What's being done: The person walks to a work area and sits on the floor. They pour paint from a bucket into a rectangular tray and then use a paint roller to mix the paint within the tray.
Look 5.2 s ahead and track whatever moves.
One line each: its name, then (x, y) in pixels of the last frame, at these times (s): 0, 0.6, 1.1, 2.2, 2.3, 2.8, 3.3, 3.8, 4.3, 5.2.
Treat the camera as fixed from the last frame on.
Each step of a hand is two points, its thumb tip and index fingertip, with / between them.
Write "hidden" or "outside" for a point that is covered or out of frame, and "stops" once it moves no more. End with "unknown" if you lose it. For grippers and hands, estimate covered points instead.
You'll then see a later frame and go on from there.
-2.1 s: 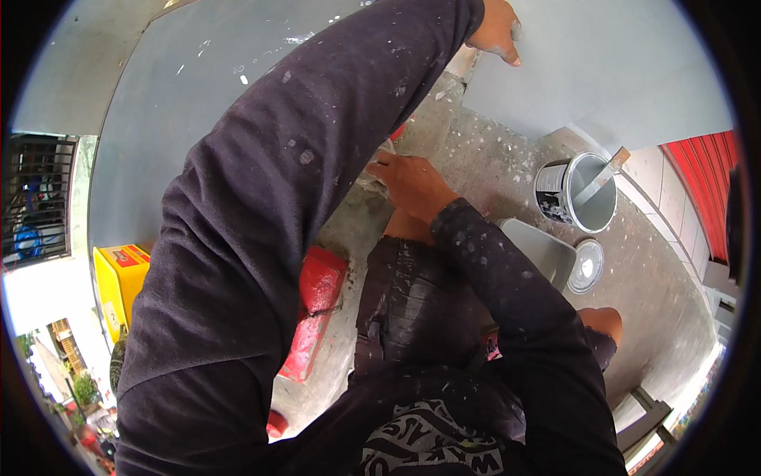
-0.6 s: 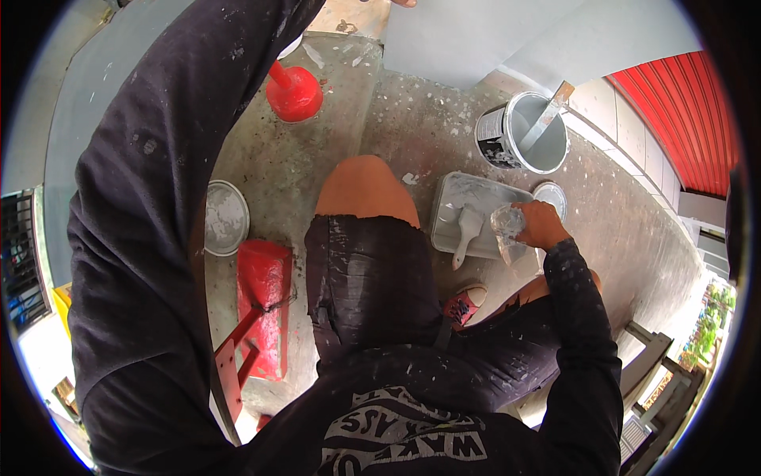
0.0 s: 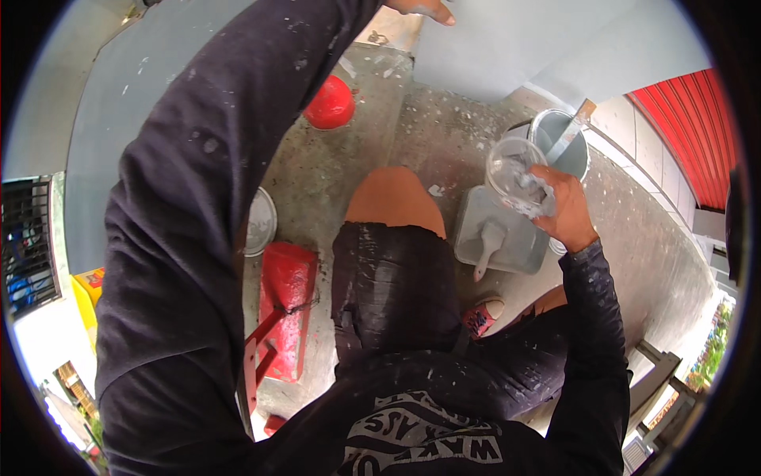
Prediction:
clear plastic cup: (518, 176) (309, 141) stops
paint-covered brush: (489, 244) (489, 244) (489, 244) (482, 233) (480, 238) (517, 218) (519, 218) (482, 232) (523, 225) (529, 229)
right hand: (530, 215)/(529, 171) (322, 172)/(305, 147) (502, 275)/(487, 254) (488, 252)/(490, 227) (487, 253)/(490, 229) (511, 229)/(522, 211) (513, 233)/(521, 210) (490, 249)/(489, 227) (520, 240)/(527, 221) (525, 244)/(531, 223)

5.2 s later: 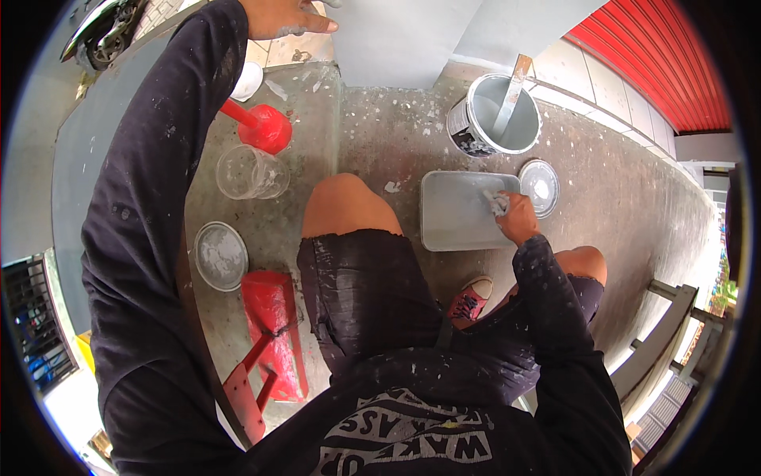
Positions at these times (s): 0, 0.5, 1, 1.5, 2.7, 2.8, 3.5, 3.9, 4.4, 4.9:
paint-covered brush: (496, 202) (465, 197) (443, 225) (495, 223) (446, 229) (452, 221) (448, 213) (444, 211) (441, 197) (440, 197)
right hand: (496, 218)/(499, 195) (472, 219)/(468, 190) (459, 234)/(453, 216) (499, 225)/(505, 212) (457, 238)/(459, 216) (459, 236)/(462, 213) (458, 221)/(464, 199) (451, 221)/(456, 199) (442, 211)/(452, 191) (440, 208)/(452, 188)

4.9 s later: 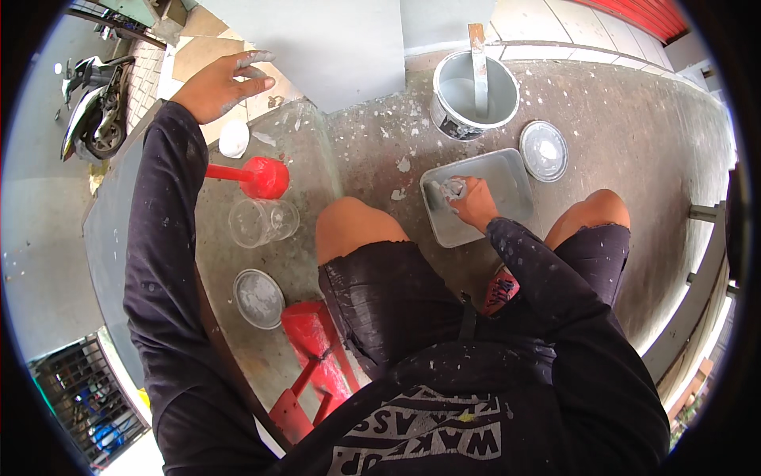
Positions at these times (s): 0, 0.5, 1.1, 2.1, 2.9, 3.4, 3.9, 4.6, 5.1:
paint-covered brush: (446, 190) (451, 187) (450, 191) (461, 210) (486, 180) (453, 204) (495, 172) (495, 190) (468, 175)
right hand: (448, 202)/(455, 179) (449, 199)/(455, 176) (449, 202)/(455, 180) (466, 220)/(467, 197) (485, 194)/(488, 168) (465, 213)/(463, 187) (498, 178)/(506, 163) (494, 190)/(505, 173) (480, 190)/(476, 169)

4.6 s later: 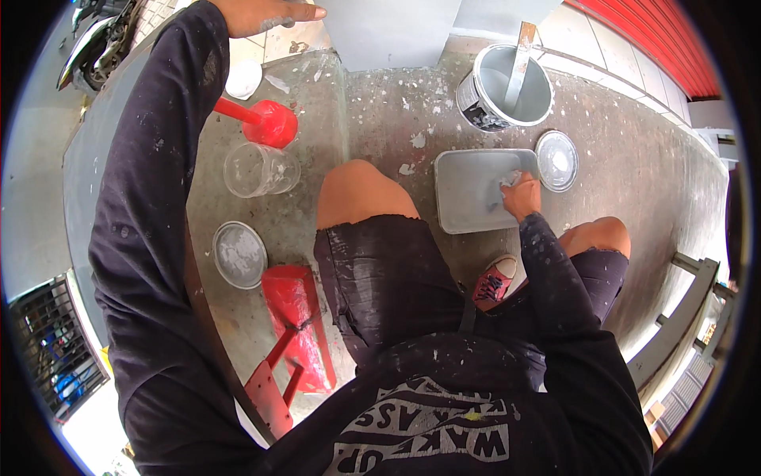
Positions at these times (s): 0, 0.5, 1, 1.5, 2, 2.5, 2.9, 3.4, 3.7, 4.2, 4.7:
paint-covered brush: (503, 187) (484, 166) (464, 205) (460, 201) (459, 167) (460, 188) (463, 211) (481, 164) (484, 182) (497, 194) (514, 163)
right hand: (503, 186)/(516, 173) (493, 183)/(493, 161) (471, 214)/(471, 200) (460, 208)/(464, 194) (461, 179)/(465, 161) (466, 202)/(467, 182) (465, 216)/(469, 202) (485, 176)/(489, 159) (491, 190)/(492, 175) (500, 198)/(503, 188) (517, 176)/(520, 161)

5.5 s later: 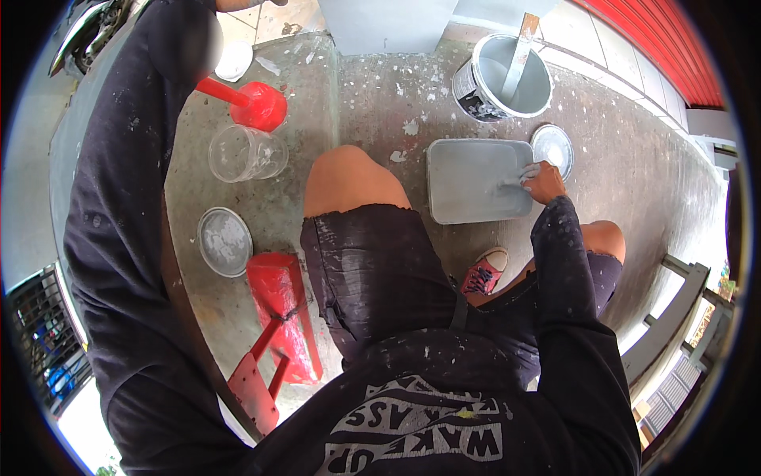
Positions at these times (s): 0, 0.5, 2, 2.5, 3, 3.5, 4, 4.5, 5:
paint-covered brush: (518, 178) (525, 153) (480, 165) (453, 166) (494, 159) (511, 160) (511, 181) (479, 198) (463, 192)
right hand: (523, 183)/(527, 172) (526, 166)/(529, 148) (482, 183)/(477, 158) (469, 193)/(452, 170) (505, 181)/(500, 155) (510, 176)/(517, 154) (509, 182)/(524, 169) (477, 170)/(492, 176) (488, 158)/(484, 173)

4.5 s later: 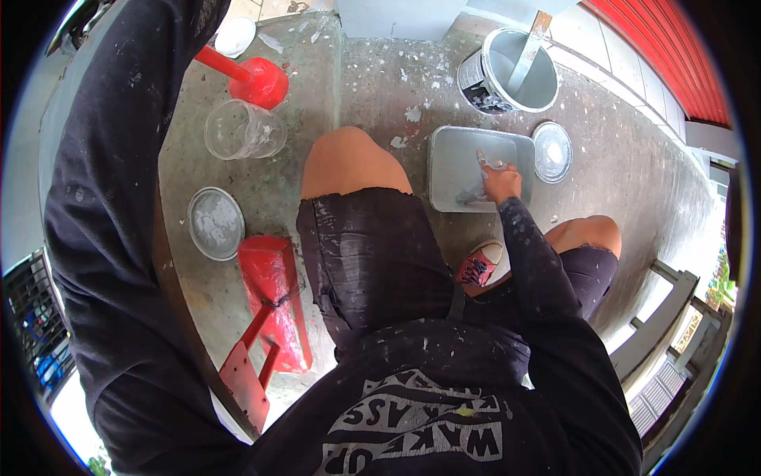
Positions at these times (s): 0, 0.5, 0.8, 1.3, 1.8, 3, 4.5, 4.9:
paint-covered brush: (478, 190) (463, 183) (474, 165) (459, 197) (455, 157) (484, 158) (466, 167) (467, 186)
right hand: (479, 162)/(493, 169) (491, 151)/(485, 166) (497, 140)/(500, 150) (478, 204)/(468, 186) (469, 166)/(470, 146) (487, 169)/(499, 147) (488, 191)/(475, 164) (489, 196)/(480, 177)

